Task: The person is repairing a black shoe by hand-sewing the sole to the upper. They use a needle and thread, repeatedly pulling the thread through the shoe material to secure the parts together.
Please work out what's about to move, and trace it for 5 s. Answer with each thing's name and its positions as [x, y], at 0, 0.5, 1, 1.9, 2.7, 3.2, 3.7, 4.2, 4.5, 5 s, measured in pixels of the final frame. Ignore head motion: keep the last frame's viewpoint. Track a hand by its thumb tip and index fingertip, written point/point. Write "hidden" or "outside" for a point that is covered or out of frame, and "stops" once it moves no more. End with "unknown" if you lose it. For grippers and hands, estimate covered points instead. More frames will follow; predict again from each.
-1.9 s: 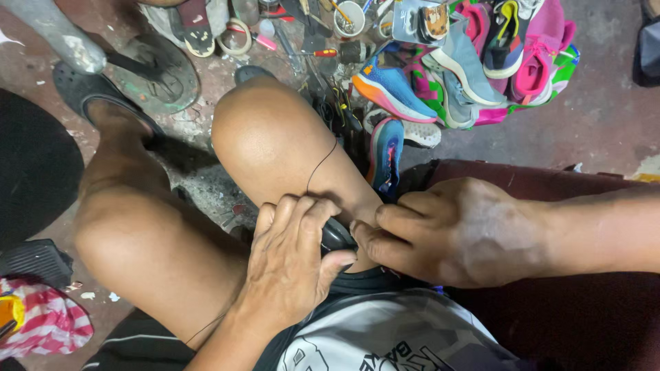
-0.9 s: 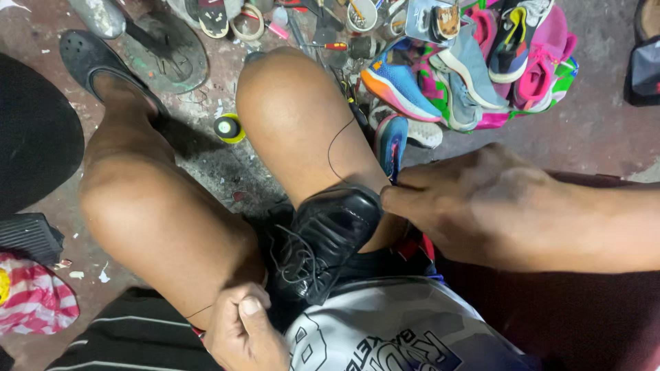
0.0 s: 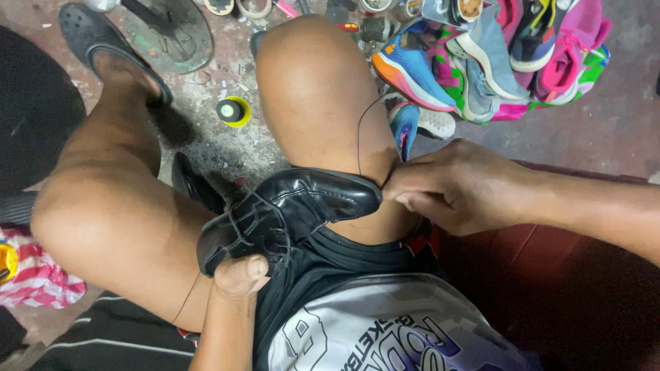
black leather lace-up shoe: [284, 213] [285, 214] [276, 217] [282, 197] [293, 192] [284, 204] [300, 182] [294, 196] [285, 204] [282, 201]
wooden-handled stitching awl: hidden hidden hidden [445, 156] [451, 149] [447, 144] [449, 134] [415, 129] [392, 162] hidden
black sewing thread: [360, 129] [364, 129] [348, 130] [373, 121] [385, 117] [365, 117] [384, 114] [352, 118] [346, 125] [349, 130]
left hand: [260, 268]/[272, 199] [304, 280]/[303, 220] [293, 271]/[303, 195] [261, 288]/[202, 257] [283, 248]/[275, 245] [256, 325]/[256, 321] [310, 237]/[304, 248] [296, 221]/[303, 206] [286, 242]/[289, 228] [279, 244]/[285, 231]
right hand: [406, 202]/[389, 197] [400, 204]/[395, 199] [382, 203]/[387, 198] [295, 226]/[295, 215] [308, 233]/[309, 224] [312, 240]/[309, 232] [301, 241]/[303, 231] [402, 147]/[385, 124] [403, 168]/[394, 164] [399, 179]/[394, 164]

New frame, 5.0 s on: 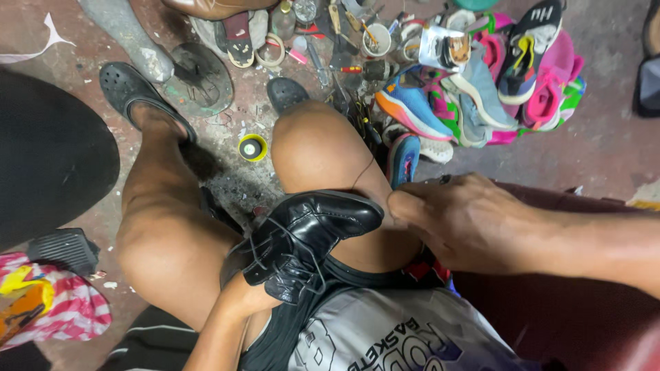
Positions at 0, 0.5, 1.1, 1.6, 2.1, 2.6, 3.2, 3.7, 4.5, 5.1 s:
black leather lace-up shoe: [301, 235] [299, 228] [303, 229] [300, 233] [301, 232] [298, 222] [294, 231] [284, 241] [298, 219] [298, 219]
black sewing thread: [363, 173] [400, 166] [387, 184] [387, 179] [387, 178] hidden hidden [386, 180] [389, 160] [404, 192]
left hand: [300, 276]/[305, 263] [310, 256]/[313, 240] [313, 253]/[322, 235] [313, 241]/[327, 230] [302, 236]/[314, 225] [296, 238]/[303, 229] [285, 227]/[286, 220] [249, 244]/[248, 239] [377, 195]/[375, 190] [336, 213]/[335, 164]
right hand: [412, 223]/[408, 211] [386, 217]/[387, 197] [433, 225]/[402, 204] [408, 228]/[382, 200] [406, 228]/[390, 212] [383, 202]/[380, 188] [384, 210]/[392, 183] [384, 197]/[412, 167] [393, 208]/[414, 183] [378, 212]/[377, 215]

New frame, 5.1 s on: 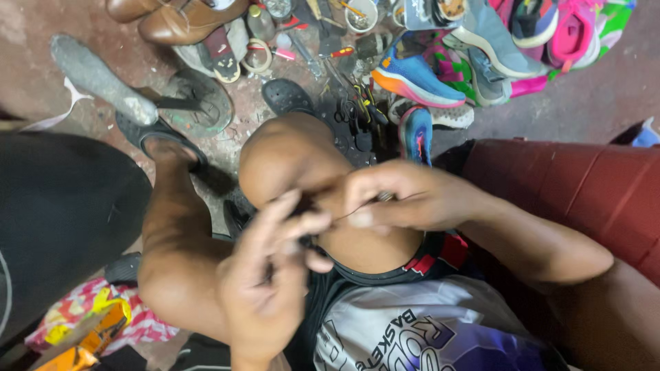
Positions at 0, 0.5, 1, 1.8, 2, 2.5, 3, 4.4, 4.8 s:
black leather lace-up shoe: [304, 232] [249, 256] [295, 230] [283, 249] [283, 244] [285, 240] [283, 237] [279, 245] [279, 249]
wooden-handled stitching awl: [384, 196] hidden hidden [358, 201] [360, 196] [361, 194] [355, 189] hidden hidden
black sewing thread: [345, 216] [334, 179] [334, 181] [375, 204] [391, 194] [384, 197] [228, 305] [347, 168] [351, 157]
left hand: [296, 238]/[285, 190] [354, 243]/[288, 176] [348, 228]/[265, 162] [304, 321]/[249, 308] [305, 320]/[290, 318] [217, 339]/[215, 336] [245, 350]/[241, 347] [270, 272]/[275, 284] [276, 277]/[277, 262]
right hand: [353, 221]/[356, 222] [355, 143]/[356, 141] [398, 121]/[403, 103] [332, 243]/[308, 186] [332, 229]/[309, 180] [330, 225]/[311, 180] [327, 220]/[311, 176] [319, 276]/[288, 187] [306, 258]/[287, 202]

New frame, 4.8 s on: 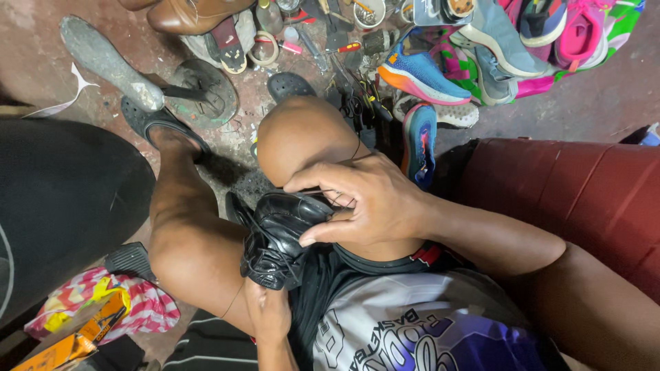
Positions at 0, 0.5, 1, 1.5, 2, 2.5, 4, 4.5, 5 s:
black leather lace-up shoe: [284, 237] [282, 241] [278, 233] [270, 233] [251, 277] [253, 285] [323, 215] [327, 213] [294, 235]
wooden-handled stitching awl: hidden [333, 198] [353, 118] [326, 183] [296, 256] [314, 277] [345, 206] [363, 206] [383, 205]
black sewing thread: [357, 146] [351, 156] [310, 164] [337, 173] [333, 158] stops
left hand: [279, 267]/[280, 253] [275, 271]/[283, 269] [266, 261]/[275, 271] [273, 260]/[191, 256] [272, 295]/[249, 243] [273, 304]/[256, 249] [348, 232]/[315, 181] [350, 231]/[316, 182] [255, 262]/[238, 245]
right hand: [312, 243]/[294, 186] [316, 242]/[303, 197] [340, 139]/[347, 157] [416, 94]/[391, 86] [323, 252]/[300, 247] [293, 285]/[261, 283] [386, 209]/[355, 201] [372, 214]/[343, 196] [358, 214]/[355, 206]

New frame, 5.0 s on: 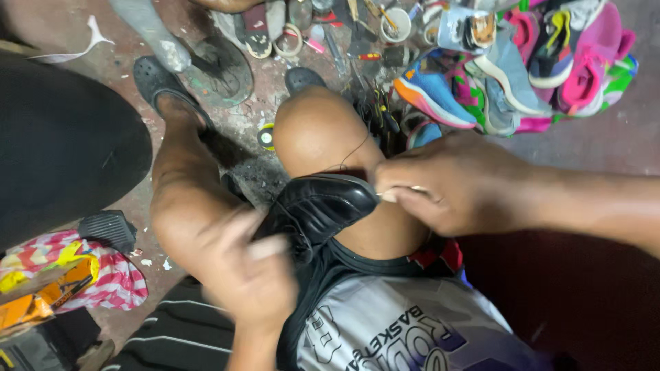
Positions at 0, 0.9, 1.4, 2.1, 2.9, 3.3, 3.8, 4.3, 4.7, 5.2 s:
black leather lace-up shoe: [315, 214] [288, 210] [280, 211] [275, 207] [301, 201] [311, 198] [308, 194] [302, 197] [287, 205] [278, 213]
wooden-handled stitching awl: [412, 193] [392, 179] [379, 188] [368, 184] [429, 162] [440, 155] [438, 151] [436, 154] [425, 168] [379, 183]
black sewing thread: [349, 160] [362, 150] [357, 157] [352, 150] [240, 273] [365, 137] [373, 132] [351, 143] [360, 139] [353, 156]
left hand: [277, 234]/[257, 216] [286, 275]/[288, 213] [281, 246]/[294, 182] [267, 238]/[281, 179] [186, 299]/[181, 304] [262, 277]/[249, 278] [280, 273]/[251, 267] [186, 340]/[195, 334] [264, 243]/[263, 245] [278, 233]/[285, 219]
right hand: [387, 198]/[382, 192] [414, 186]/[385, 178] [399, 192]/[378, 188] [380, 185]/[375, 179] [410, 179]/[401, 162] [435, 170]/[417, 165] [430, 166]/[415, 161] [427, 165]/[412, 159] [408, 177]/[399, 166] [395, 184]/[388, 180]

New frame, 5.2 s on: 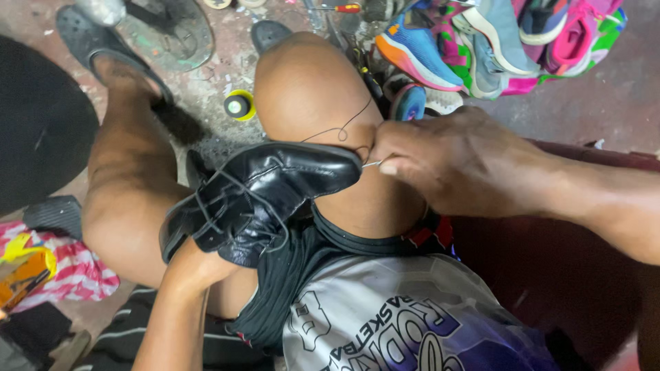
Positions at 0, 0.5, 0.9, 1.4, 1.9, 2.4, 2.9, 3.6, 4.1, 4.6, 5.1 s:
black leather lace-up shoe: [258, 196] [249, 194] [248, 192] [259, 193] [259, 189] [260, 195] [292, 155] [292, 155] [292, 155] [323, 151] [314, 154]
wooden-handled stitching awl: [375, 163] [360, 167] [363, 167] [369, 169] [368, 150] hidden hidden hidden [441, 130] hidden hidden
black sewing thread: [341, 133] [335, 134] [338, 131] [335, 133] [353, 112] [361, 143] [370, 151] [377, 151] [385, 158] [383, 179] [375, 177]
left hand: [259, 218]/[266, 202] [250, 223]/[259, 209] [250, 213]/[261, 201] [252, 219]/[261, 210] [250, 220]/[258, 212] [230, 240]/[237, 233] [312, 244]/[285, 227] [335, 159]/[322, 139] [337, 167]/[327, 122] [400, 198]/[367, 93] [397, 185]/[346, 79]
right hand: [393, 164]/[386, 160] [379, 170]/[372, 164] [364, 176]/[367, 163] [373, 186]/[374, 164] [364, 173]/[392, 139] [382, 155]/[409, 132] [403, 163]/[429, 134] [362, 197]/[357, 140] [413, 151]/[414, 160] [387, 149]/[389, 144] [466, 52]/[452, 20]

